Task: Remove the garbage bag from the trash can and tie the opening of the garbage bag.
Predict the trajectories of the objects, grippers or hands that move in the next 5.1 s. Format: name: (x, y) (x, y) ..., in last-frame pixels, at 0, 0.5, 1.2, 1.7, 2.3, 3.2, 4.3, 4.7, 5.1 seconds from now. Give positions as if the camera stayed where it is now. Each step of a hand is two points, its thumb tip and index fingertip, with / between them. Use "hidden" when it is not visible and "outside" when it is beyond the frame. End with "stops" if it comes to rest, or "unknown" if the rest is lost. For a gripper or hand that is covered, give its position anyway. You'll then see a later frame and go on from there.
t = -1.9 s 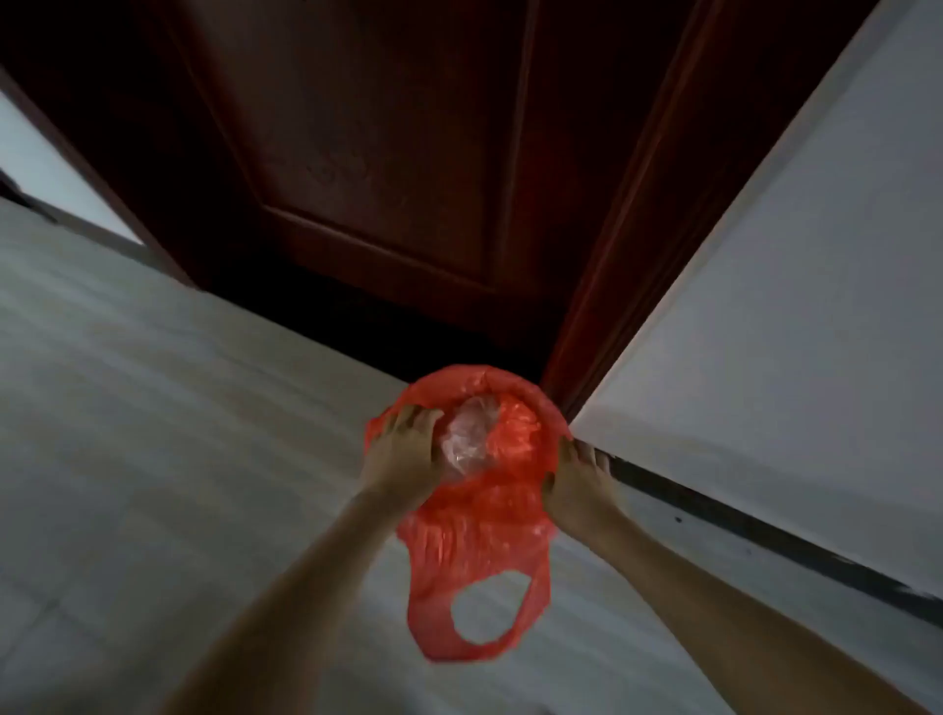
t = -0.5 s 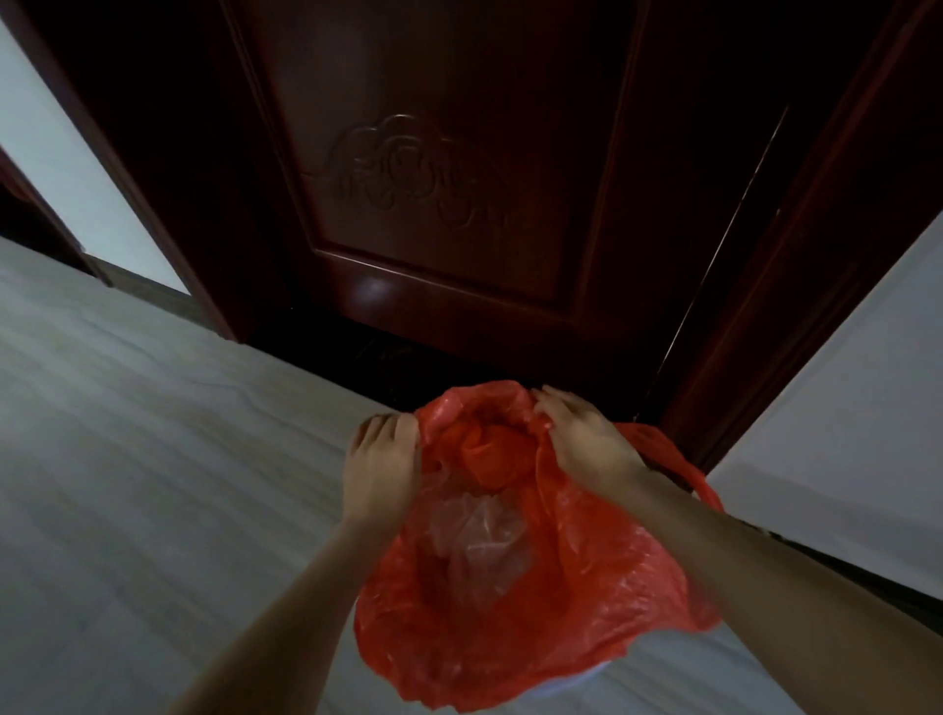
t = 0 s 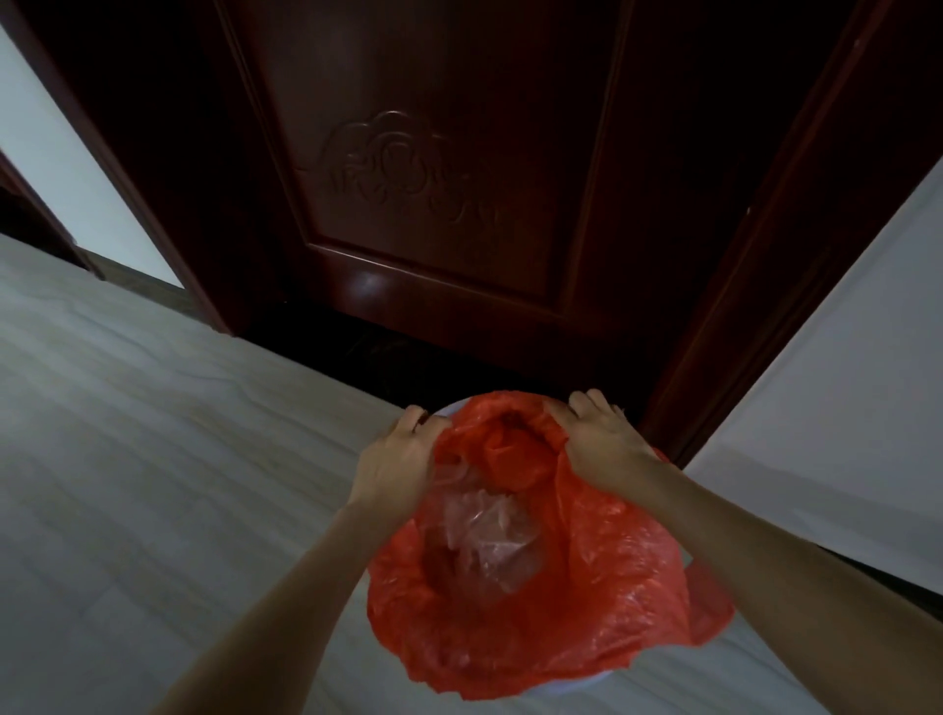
red plastic garbage bag: (523, 548) (563, 603) (582, 655) (600, 694) (595, 662) (573, 662) (543, 604) (589, 603) (625, 604)
left hand: (447, 449)/(446, 424) (486, 509)/(484, 500) (464, 543)/(450, 514) outside/(546, 595) (476, 596)/(505, 581) (486, 547)/(468, 543) (454, 500)/(451, 470) (491, 507)/(489, 483) (487, 526)/(506, 510)
right hand: (574, 430)/(547, 384) (632, 505)/(626, 489) (726, 591)/(729, 529) outside/(641, 596) (675, 685)/(673, 675) (540, 607)/(514, 598) (534, 501)/(528, 525) (577, 498)/(575, 508) (650, 451)/(654, 458)

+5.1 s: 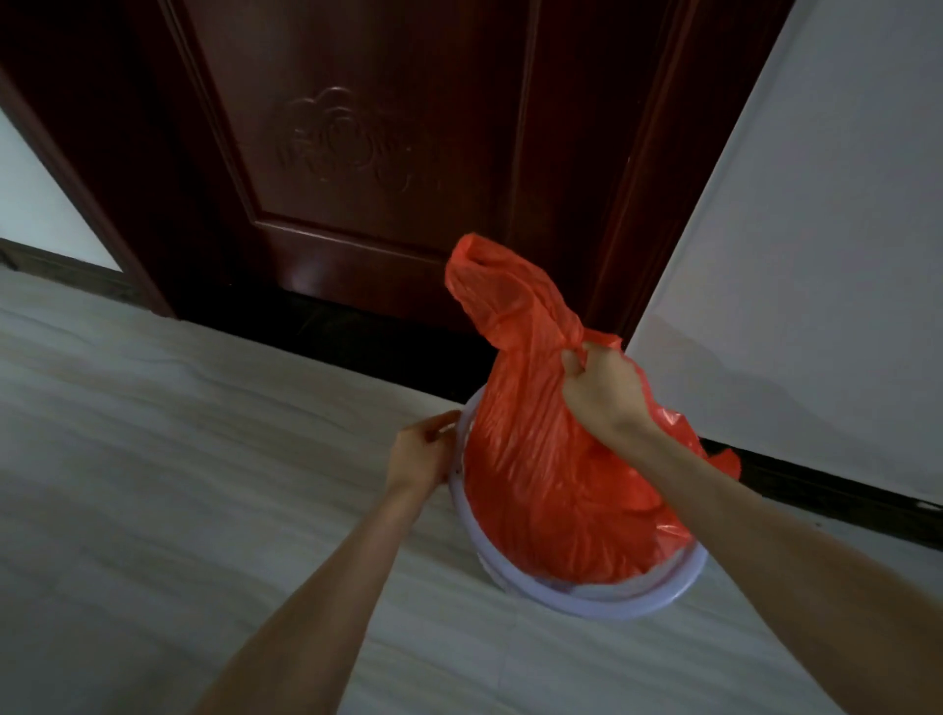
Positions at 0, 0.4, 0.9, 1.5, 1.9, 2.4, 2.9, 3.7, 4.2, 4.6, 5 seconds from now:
red plastic garbage bag: (560, 464) (507, 290) (185, 445) (229, 593) (208, 591) (248, 586) (258, 565) (269, 559) (263, 549) (274, 550) (281, 543)
left hand: (451, 430)/(465, 419) (328, 243)/(330, 238) (71, 299)/(40, 272) (62, 465)/(88, 489) (74, 445)/(99, 468) (80, 441)/(133, 456) (157, 500)/(126, 480) (163, 483)/(173, 491) (158, 496)/(163, 487) (139, 482)/(131, 466) (150, 471)/(199, 465)
right hand: (571, 346)/(575, 357) (512, 121)/(518, 133) (166, 314)/(181, 308) (377, 446)/(373, 462) (378, 310)/(328, 336) (328, 406)/(318, 409) (306, 442)/(353, 398) (324, 424)/(334, 422) (317, 440)/(306, 432) (331, 443)/(334, 430) (351, 462)/(350, 443)

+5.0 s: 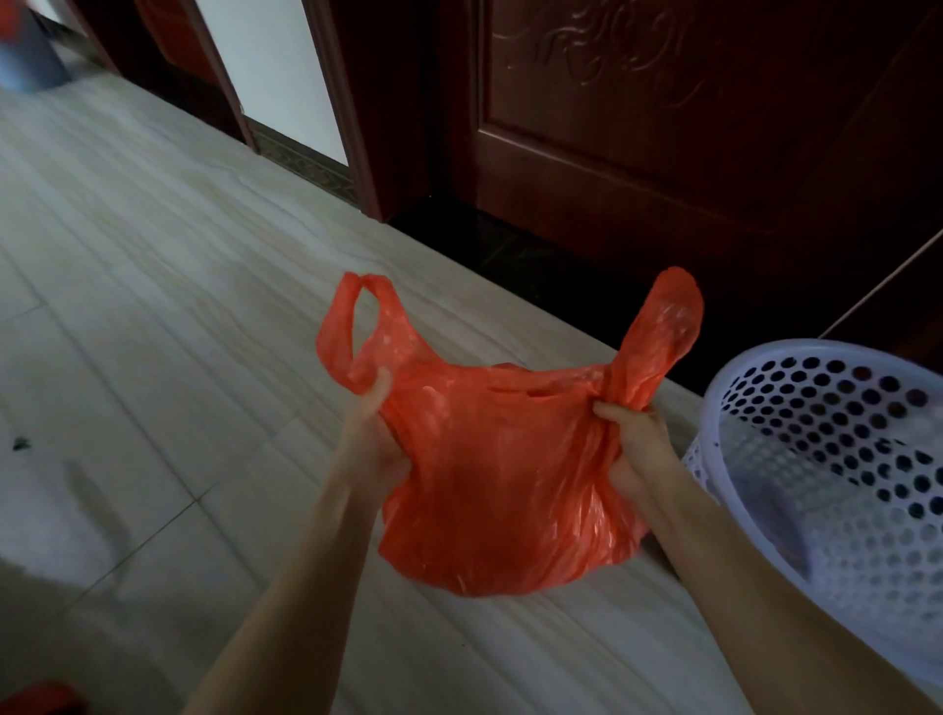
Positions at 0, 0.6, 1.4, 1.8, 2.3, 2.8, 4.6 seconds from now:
red plastic garbage bag: (504, 475) (519, 459) (526, 525) (532, 529) (536, 532) (535, 531) (519, 530)
left hand: (402, 363)/(440, 369) (444, 359)/(471, 365) (473, 406)/(488, 419) (476, 404)/(494, 417) (521, 425)/(516, 408) (511, 444)/(520, 423) (432, 473)/(466, 483)
right hand: (584, 411)/(586, 389) (581, 442)/(566, 424) (568, 401)/(569, 405) (569, 412)/(563, 422) (540, 412)/(533, 407) (548, 439)/(532, 408) (595, 449)/(574, 435)

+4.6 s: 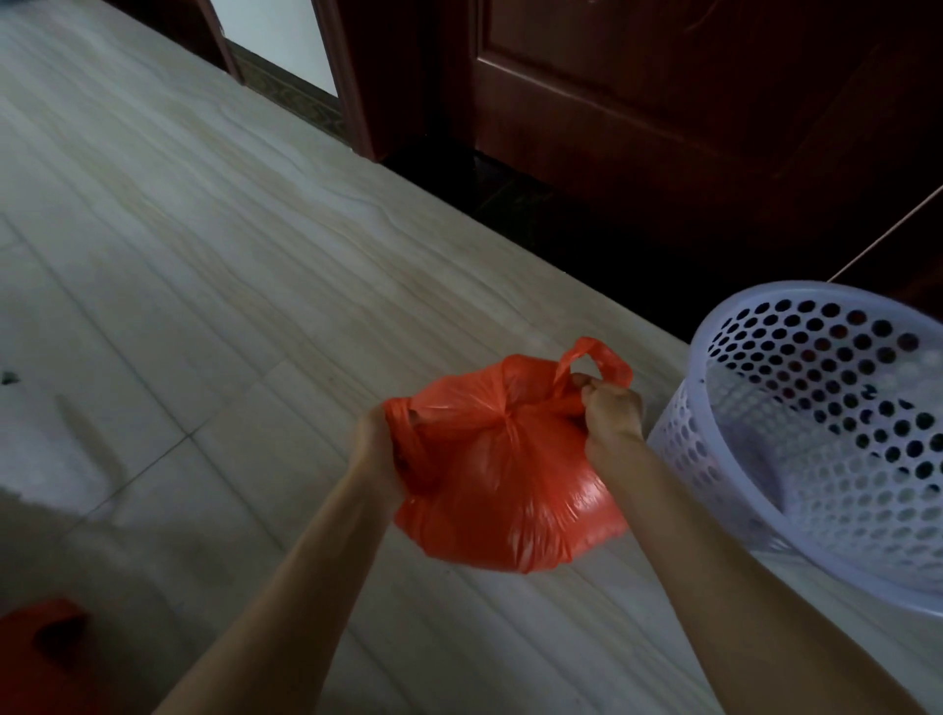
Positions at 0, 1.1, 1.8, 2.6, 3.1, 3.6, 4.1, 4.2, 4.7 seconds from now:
red plastic garbage bag: (504, 464) (513, 464) (508, 467) (475, 422) (481, 456) (462, 464) (449, 457) (445, 460) (468, 443)
left hand: (419, 408)/(452, 417) (473, 362)/(471, 355) (509, 359)/(495, 375) (467, 390)/(473, 371) (482, 437)/(487, 421) (445, 391)/(460, 379) (422, 378)/(438, 368) (428, 379)/(439, 370) (448, 397)/(449, 387)
right hand: (583, 391)/(563, 377) (569, 378)/(559, 344) (617, 309)/(604, 289) (540, 456)/(514, 460) (529, 392)/(509, 370) (513, 419)/(494, 413) (483, 436)/(465, 432) (478, 446)/(461, 443) (483, 397)/(474, 377)

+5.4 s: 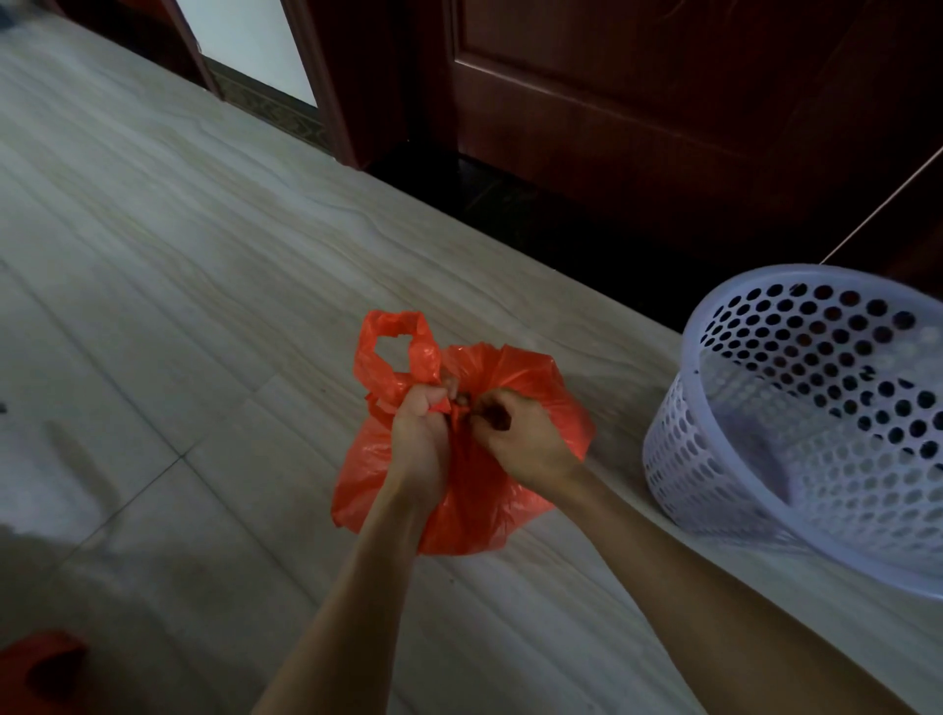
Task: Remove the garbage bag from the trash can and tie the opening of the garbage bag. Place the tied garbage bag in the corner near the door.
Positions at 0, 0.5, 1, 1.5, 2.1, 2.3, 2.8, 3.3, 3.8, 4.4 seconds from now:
red plastic garbage bag: (464, 450) (460, 451) (458, 446) (456, 463) (450, 438) (372, 364) hidden hidden hidden outside
left hand: (448, 384)/(455, 389) (440, 369)/(437, 390) (442, 363)/(443, 379) (398, 398)/(365, 366) (338, 442)/(343, 462) (144, 370)/(151, 363) unknown
right hand: (471, 417)/(466, 409) (477, 405)/(475, 397) (473, 392)/(461, 373) (531, 430)/(535, 455) (483, 431)/(485, 458) (448, 311)/(450, 359) unknown

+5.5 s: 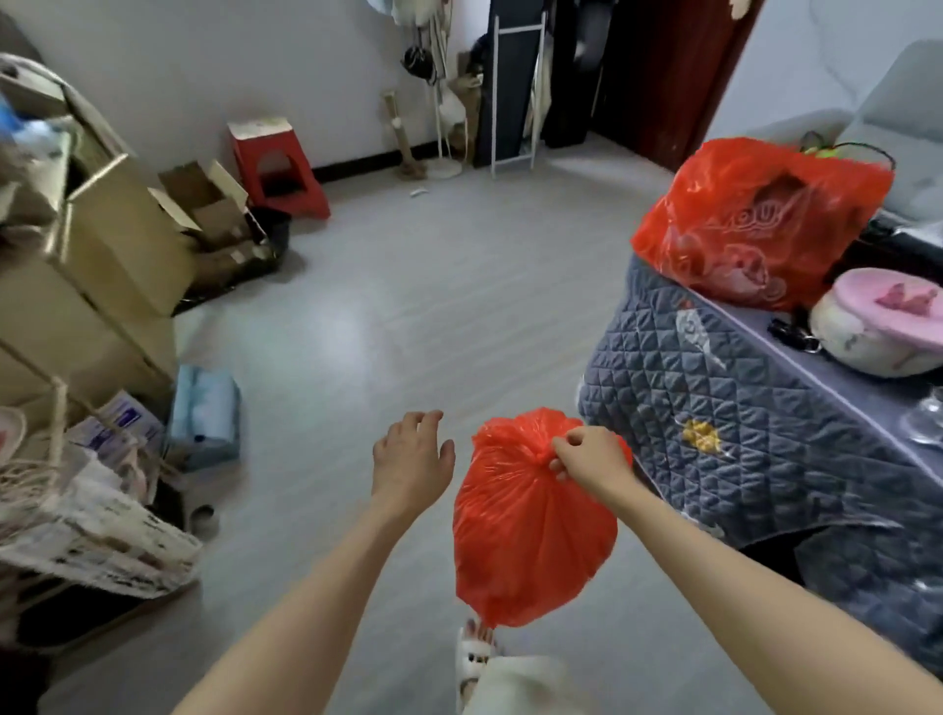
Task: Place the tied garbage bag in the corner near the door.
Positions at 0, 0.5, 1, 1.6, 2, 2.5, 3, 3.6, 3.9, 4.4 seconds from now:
red plastic garbage bag: (530, 516) (510, 253) (559, 159) (631, 102) (671, 79) (727, 84) (726, 165) (729, 179) stops
left hand: (448, 433)/(437, 403) (453, 188)/(448, 175) (542, 102)/(540, 96) (611, 54)/(611, 51) (662, 37)/(664, 35) (718, 41)/(722, 37) (737, 108)/(749, 98) (738, 123)/(752, 113) (743, 102)/(751, 100) (717, 94)/(721, 101)
right hand: (555, 441)/(549, 460) (524, 199)/(525, 200) (574, 111)/(570, 115) (647, 64)/(642, 69) (691, 47)/(686, 47) (741, 60)/(736, 55) (738, 144)/(734, 148) (738, 157)/(737, 163) (748, 120)/(746, 126) (706, 101)/(705, 108)

